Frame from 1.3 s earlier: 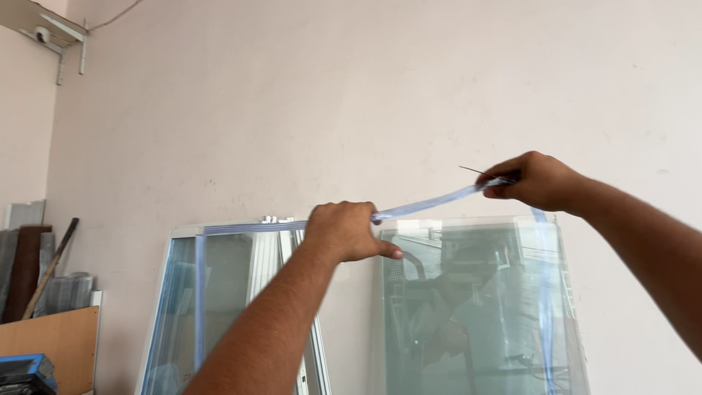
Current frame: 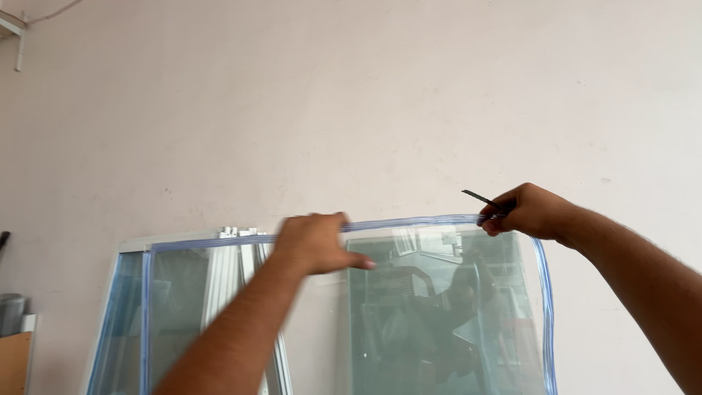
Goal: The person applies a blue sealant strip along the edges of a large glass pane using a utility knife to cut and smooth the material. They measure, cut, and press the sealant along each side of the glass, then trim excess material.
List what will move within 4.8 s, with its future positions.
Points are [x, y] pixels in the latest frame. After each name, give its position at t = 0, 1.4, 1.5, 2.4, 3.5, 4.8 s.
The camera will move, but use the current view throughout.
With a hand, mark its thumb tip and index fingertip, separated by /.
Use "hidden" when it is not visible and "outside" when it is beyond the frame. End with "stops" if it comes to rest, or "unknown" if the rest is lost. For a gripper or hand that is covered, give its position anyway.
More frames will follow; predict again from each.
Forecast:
blue sealant strip: [378, 224] [350, 227] [383, 224] [414, 222] [445, 220] [411, 227]
large clear glass pane: [346, 324] [346, 334] [338, 332] [325, 331] [314, 310] [330, 319]
left hand: [375, 272]/[340, 230] [338, 276]/[306, 242] [388, 274]/[355, 237] [424, 265]/[389, 243] [458, 262]/[425, 249] [495, 254]/[471, 244]
right hand: [491, 229]/[482, 225] [485, 230]/[483, 221] [488, 229]/[484, 222] [482, 228]/[481, 220] [505, 215]/[488, 213] [500, 219]/[493, 215]

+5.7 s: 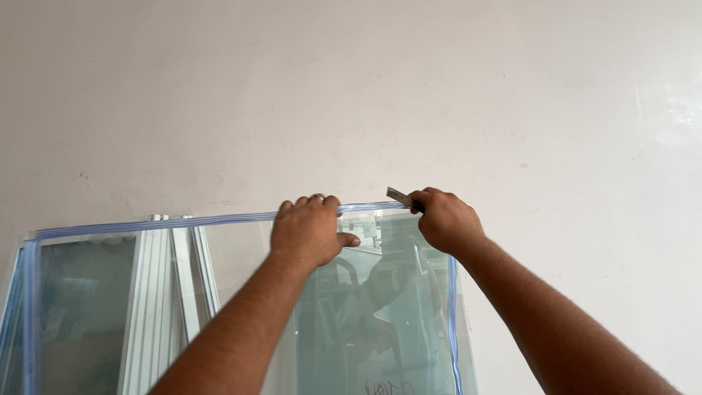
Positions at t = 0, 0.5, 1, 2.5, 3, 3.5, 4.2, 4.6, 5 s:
blue sealant strip: [356, 207] [260, 218] [262, 218] [258, 217] [328, 215] [317, 214] [333, 212] stops
utility knife blade: [405, 200] [372, 201] [370, 207] [362, 207] [386, 196] [444, 180] [474, 179] [441, 182] [435, 196]
large clear glass pane: [236, 318] [226, 325] [230, 323] [273, 336] [247, 331] [234, 306] [239, 306] [245, 304] [249, 307]
left hand: [362, 245]/[329, 215] [355, 245]/[330, 213] [358, 246]/[334, 215] [191, 250]/[155, 213] [336, 253]/[308, 212] [401, 201]/[401, 208] [415, 207]/[411, 207] stops
right hand: [434, 212]/[414, 205] [403, 213]/[377, 201] [405, 217]/[373, 206] [391, 220]/[363, 206] [409, 213]/[377, 206] [433, 203]/[415, 197] [472, 186]/[497, 203] [458, 192]/[456, 190] [452, 199]/[456, 220]

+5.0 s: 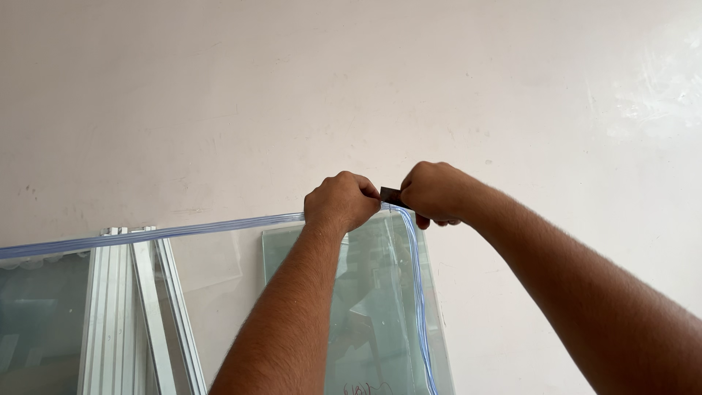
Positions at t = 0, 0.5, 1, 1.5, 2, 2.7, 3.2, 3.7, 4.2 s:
utility knife blade: [394, 196] [390, 197] [378, 195] [387, 197] [379, 193] [392, 186] [392, 191] [383, 190] [389, 197]
right hand: [411, 199]/[416, 220] [416, 201]/[420, 220] [401, 199]/[407, 215] [411, 198]/[413, 207] [396, 196]/[407, 213] [399, 202]/[400, 212] [411, 208]/[406, 194] [396, 207]/[393, 210] [402, 220]/[396, 204]

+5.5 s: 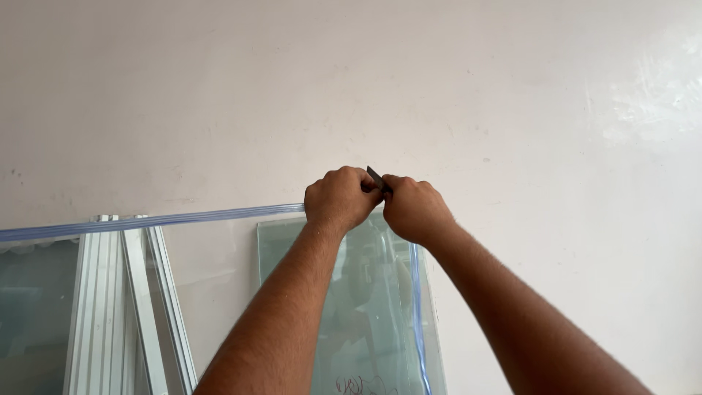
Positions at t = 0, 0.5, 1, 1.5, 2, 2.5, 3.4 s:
utility knife blade: [377, 181] [380, 183] [379, 180] [401, 152] [396, 177] [406, 169] [413, 189]
left hand: [384, 195]/[371, 196] [381, 190]/[367, 192] [373, 191]/[366, 192] [369, 192]/[363, 192] [380, 235]/[365, 199] stops
right hand: [391, 193]/[385, 197] [391, 187]/[386, 196] [395, 181]/[411, 188] [411, 161]/[406, 164] [394, 196]/[393, 212] [410, 192]/[407, 192] [404, 215]/[390, 212]

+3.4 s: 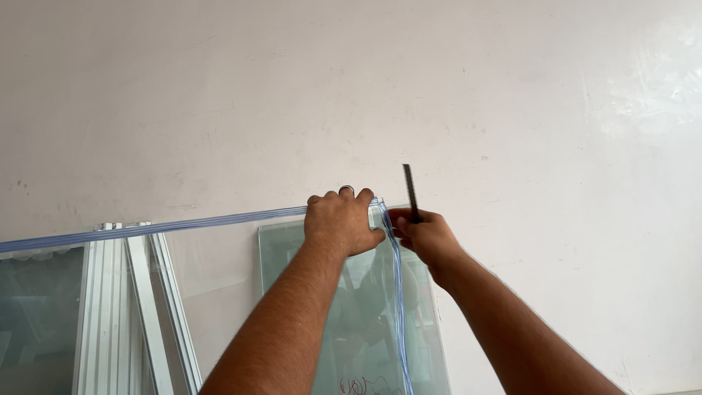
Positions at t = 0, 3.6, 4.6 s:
blue sealant strip: [294, 211] outside hidden
large clear glass pane: [197, 318] outside outside
left hand: [379, 239]/[360, 203] outside outside

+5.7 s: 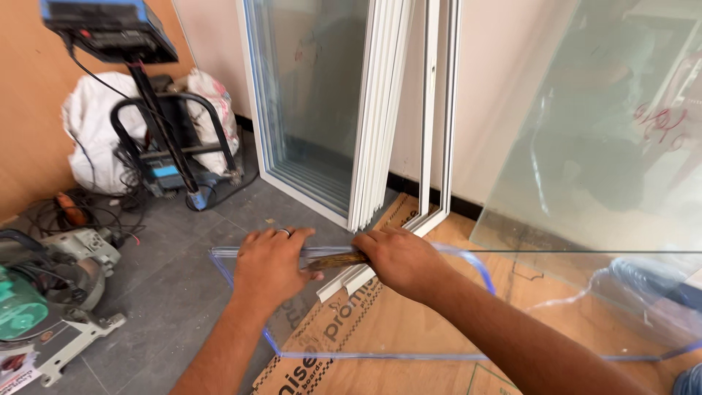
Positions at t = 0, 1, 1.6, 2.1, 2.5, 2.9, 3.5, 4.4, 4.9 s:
blue sealant strip: [461, 253] [405, 229] [417, 217] [428, 229] [450, 236] [447, 239] [329, 239] [456, 307] [569, 268]
utility knife blade: [337, 261] [502, 206] [495, 187] [514, 178] [520, 205] [518, 239] [389, 242] outside outside
large clear glass pane: [483, 305] [503, 312] [490, 300] [500, 313] [508, 311] [500, 319] [445, 317] hidden hidden
left hand: [321, 282]/[310, 223] [323, 275]/[305, 242] [360, 274]/[342, 230] [371, 283]/[352, 247] [415, 276]/[395, 241] [396, 279]/[389, 265] [293, 272]/[283, 259] unknown
right hand: [375, 257]/[366, 249] [522, 226]/[521, 229] [510, 204]/[514, 211] [525, 199]/[519, 211] [529, 220]/[534, 235] [535, 259]/[541, 250] [425, 260]/[429, 253] outside outside

